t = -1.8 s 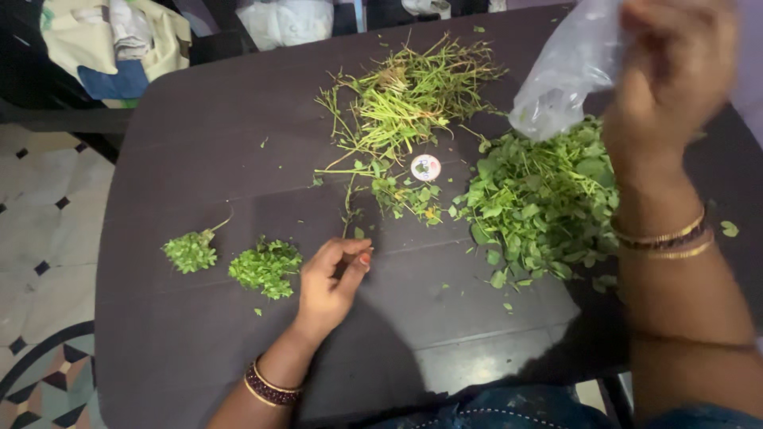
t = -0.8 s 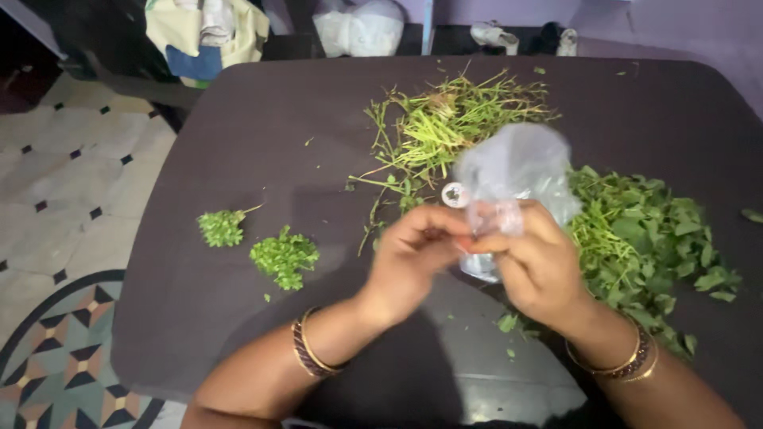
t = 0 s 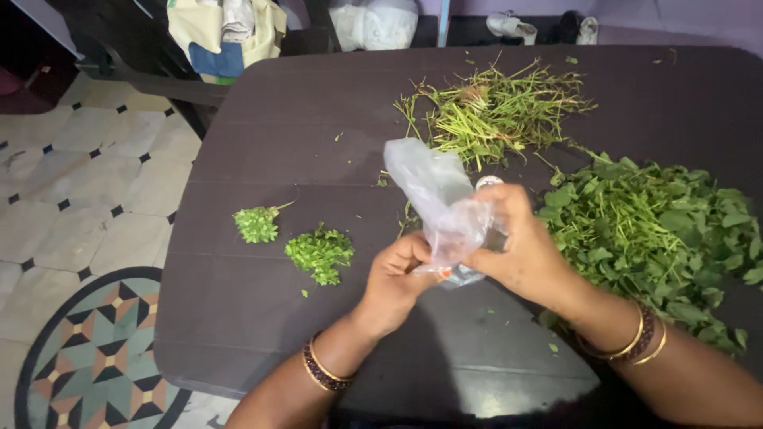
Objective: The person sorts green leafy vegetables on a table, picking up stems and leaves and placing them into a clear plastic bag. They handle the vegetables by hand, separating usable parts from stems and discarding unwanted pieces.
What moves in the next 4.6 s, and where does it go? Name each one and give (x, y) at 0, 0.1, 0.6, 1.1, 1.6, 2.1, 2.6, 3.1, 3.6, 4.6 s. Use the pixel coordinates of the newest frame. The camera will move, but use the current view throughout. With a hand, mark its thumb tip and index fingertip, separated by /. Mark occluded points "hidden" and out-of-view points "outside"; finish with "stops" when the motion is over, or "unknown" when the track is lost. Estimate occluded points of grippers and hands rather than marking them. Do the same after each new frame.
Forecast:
clear plastic bag: (439, 205) (434, 216) (459, 235) (448, 238) (441, 246) (450, 238) (466, 240) (473, 235) (456, 236) (418, 222)
left hand: (445, 270)/(437, 261) (440, 262)/(426, 255) (454, 294)/(444, 237) (390, 227)/(409, 228) (444, 269)/(411, 224) (411, 259)/(428, 232) (464, 322)/(489, 278) (463, 313)/(479, 279) (437, 282)/(452, 243) (405, 259)/(395, 201)
right hand: (464, 255)/(479, 200) (461, 255)/(464, 200) (512, 207)/(499, 187) (479, 201)/(467, 207) (475, 243)/(459, 210) (473, 238)/(471, 187) (443, 256)/(432, 225) (448, 253)/(429, 208) (445, 284)/(442, 264) (438, 273)/(419, 255)

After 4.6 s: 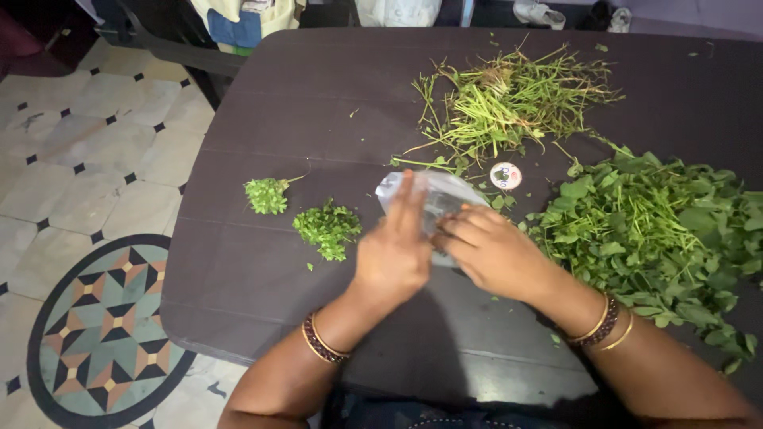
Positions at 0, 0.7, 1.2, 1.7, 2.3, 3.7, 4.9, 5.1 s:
clear plastic bag: (435, 203) (322, 109) (372, 160) (379, 163) (410, 164) (421, 153) (414, 154) (409, 160)
thin dark sprig: (427, 169) (427, 169) (443, 162) (459, 154) hidden (471, 141) (447, 142) (426, 146)
left hand: (419, 239)/(413, 179) (335, 161)/(267, 121) (358, 194)/(341, 139) (373, 193)/(343, 136) (396, 215)/(394, 148) (416, 189)/(381, 131) (403, 187)/(373, 125) (396, 190)/(372, 127)
right hand: (452, 255)/(433, 236) (456, 210)/(439, 187) (419, 218)/(418, 214) (470, 151)/(466, 140) (423, 183)/(415, 170) (583, 257)/(574, 226) (612, 148)/(618, 133) (630, 137)/(638, 128)

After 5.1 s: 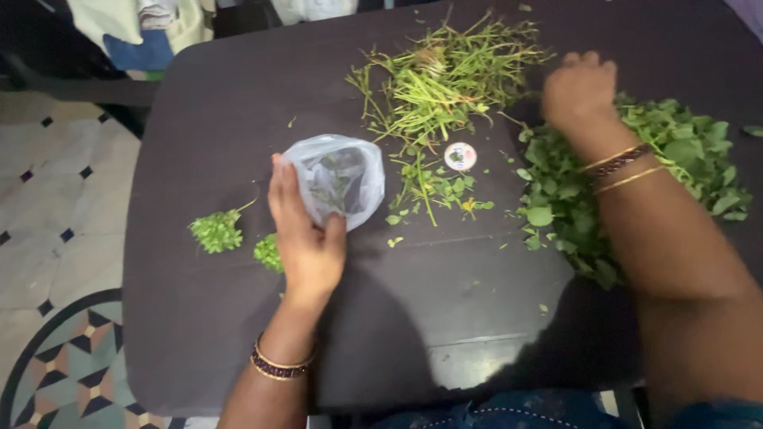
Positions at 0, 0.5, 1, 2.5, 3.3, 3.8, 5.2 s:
clear plastic bag: (335, 181) (348, 184) (354, 178) (323, 191) (319, 181) (331, 177) (315, 179)
thick pale green stalk: (426, 197) (426, 197) (426, 197) (426, 197) (433, 216) (439, 230) hidden
left hand: (331, 214)/(283, 158) (344, 226)/(309, 166) (360, 247)/(346, 182) (321, 225)/(263, 168) (353, 224)/(277, 169) (367, 234)/(318, 171) (336, 221)/(262, 165)
right hand: (557, 96)/(563, 84) (456, 88)/(461, 86) (386, 217)/(374, 202) (408, 180)/(382, 165) (427, 176)/(406, 153) (427, 205)/(397, 195) (449, 126)/(442, 115)

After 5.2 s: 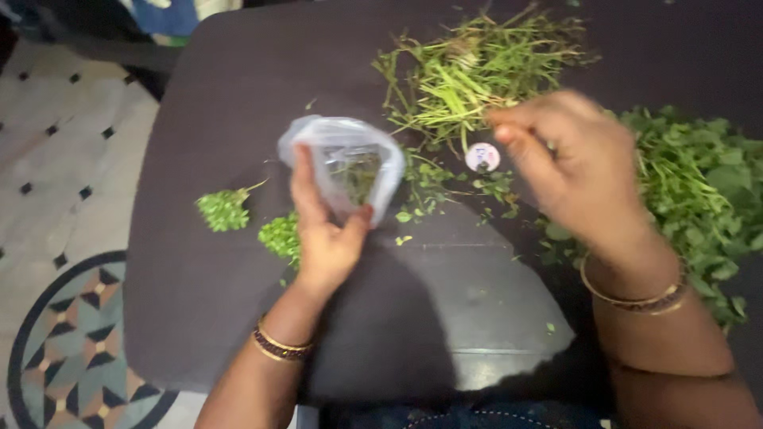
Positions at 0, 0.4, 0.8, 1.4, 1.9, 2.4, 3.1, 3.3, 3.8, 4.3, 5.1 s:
clear plastic bag: (346, 167) (360, 167) (320, 154) (342, 162) (348, 173) (359, 179) (364, 181) (369, 173) (302, 154) (324, 156) (371, 178)
handful of leaf scraps: (447, 187) (447, 187) (447, 187) (420, 185) (431, 194) (434, 196) (391, 201) (375, 203) (328, 165) (342, 167) (382, 191)
bunch of green stems: (451, 95) (451, 95) (451, 95) (451, 95) (451, 95) (451, 95) (451, 95) (451, 95) (451, 95) (456, 101) (457, 117)
left hand: (361, 211)/(296, 148) (377, 220)/(318, 151) (346, 202)/(273, 135) (352, 212)/(298, 139) (355, 225)/(311, 151) (364, 233)/(327, 153) (382, 250)/(367, 173) (374, 245)/(355, 173) (338, 207)/(284, 151) (343, 211)/(295, 147) (362, 228)/(328, 149)
right hand: (496, 128)/(490, 116) (533, 175)/(520, 162) (494, 193)/(478, 165) (401, 208)/(395, 173) (428, 221)/(421, 163) (445, 194)/(433, 190) (392, 225)/(377, 197) (394, 215)/(380, 195) (507, 204)/(500, 175) (464, 146)/(455, 122) (475, 126)/(471, 114)

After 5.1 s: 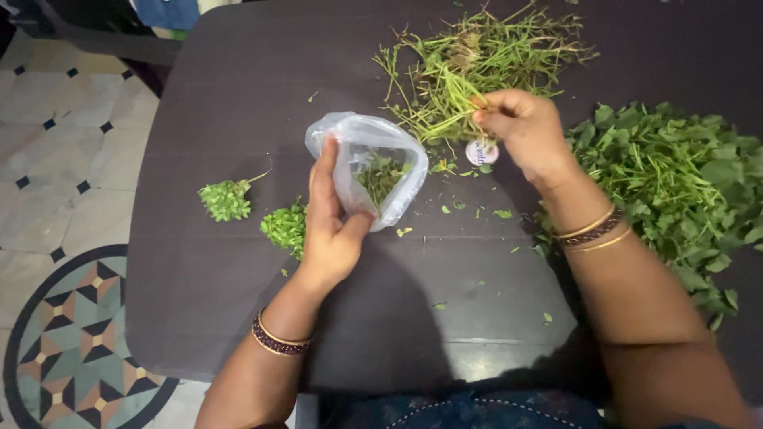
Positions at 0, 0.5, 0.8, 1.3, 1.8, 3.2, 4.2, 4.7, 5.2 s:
clear plastic bag: (372, 167) (373, 171) (372, 171) (379, 170) (387, 168) (348, 169) (347, 166) (355, 170) (363, 165)
bunch of green stems: (459, 107) (454, 109) (459, 106) (368, 214) (399, 220) (355, 177) (356, 175) (368, 180) hidden
bunch of green stems: hidden hidden hidden (445, 115) (445, 115) (454, 118) (456, 125) (439, 150) (386, 196)
left hand: (363, 218)/(329, 138) (363, 225)/(335, 142) (362, 225)/(335, 144) (387, 233)/(359, 157) (392, 247)/(388, 179) (357, 205)/(292, 146) (365, 209)/(311, 144) (379, 217)/(335, 150) (390, 234)/(375, 163)
right hand: (476, 116)/(473, 104) (472, 118)/(469, 101) (473, 111)/(469, 96) (397, 217)/(377, 204) (411, 205)/(395, 179) (435, 149)/(438, 104) (469, 134)/(467, 122) (452, 150)/(451, 146) (398, 208)/(395, 193)

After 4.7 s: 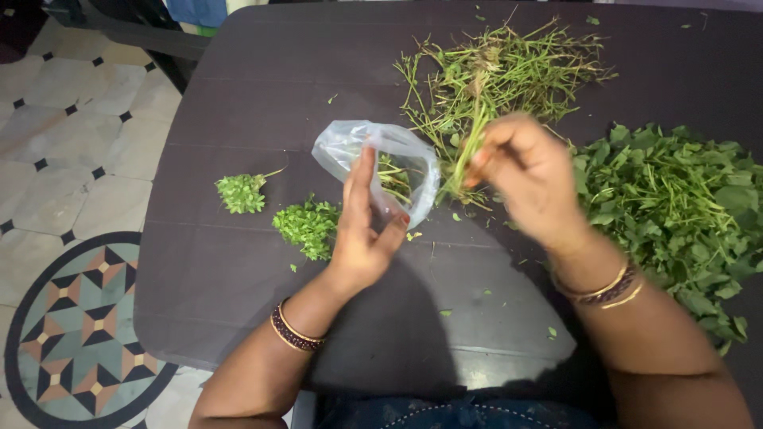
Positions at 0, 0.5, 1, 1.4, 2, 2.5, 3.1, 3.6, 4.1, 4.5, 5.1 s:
clear plastic bag: (381, 169) (389, 165) (403, 164) (395, 166) (400, 169) (373, 170) (381, 174) (388, 172) (389, 174) (393, 165) (377, 167)
bunch of green stems: (467, 155) (408, 197) (412, 182) (405, 180) (393, 176) (382, 173) (393, 178) (400, 178) (403, 178) (405, 179) (387, 167)
small clump of stem scraps: (471, 197) (471, 197) (471, 197) (471, 197) (471, 197) (476, 178) (482, 155) (413, 198) (414, 190) (414, 185) hidden
left hand: (400, 217)/(364, 148) (409, 235)/(402, 164) (410, 237)/(403, 163) (406, 239)/(401, 163) (405, 239)/(399, 161) (379, 209)/(335, 139) (388, 215)/(357, 145) (395, 220)/(367, 146) (416, 249)/(415, 177) (399, 220)/(376, 150) (393, 208)/(337, 140)
right hand: (480, 156)/(479, 153) (418, 210)/(417, 195) (418, 235)/(411, 213) (410, 215)/(408, 203) (420, 230)/(406, 213) (455, 180)/(460, 151) (475, 142)/(483, 132) (417, 223)/(420, 208) (429, 218)/(418, 195) (447, 187)/(427, 173) (462, 181)/(480, 182)

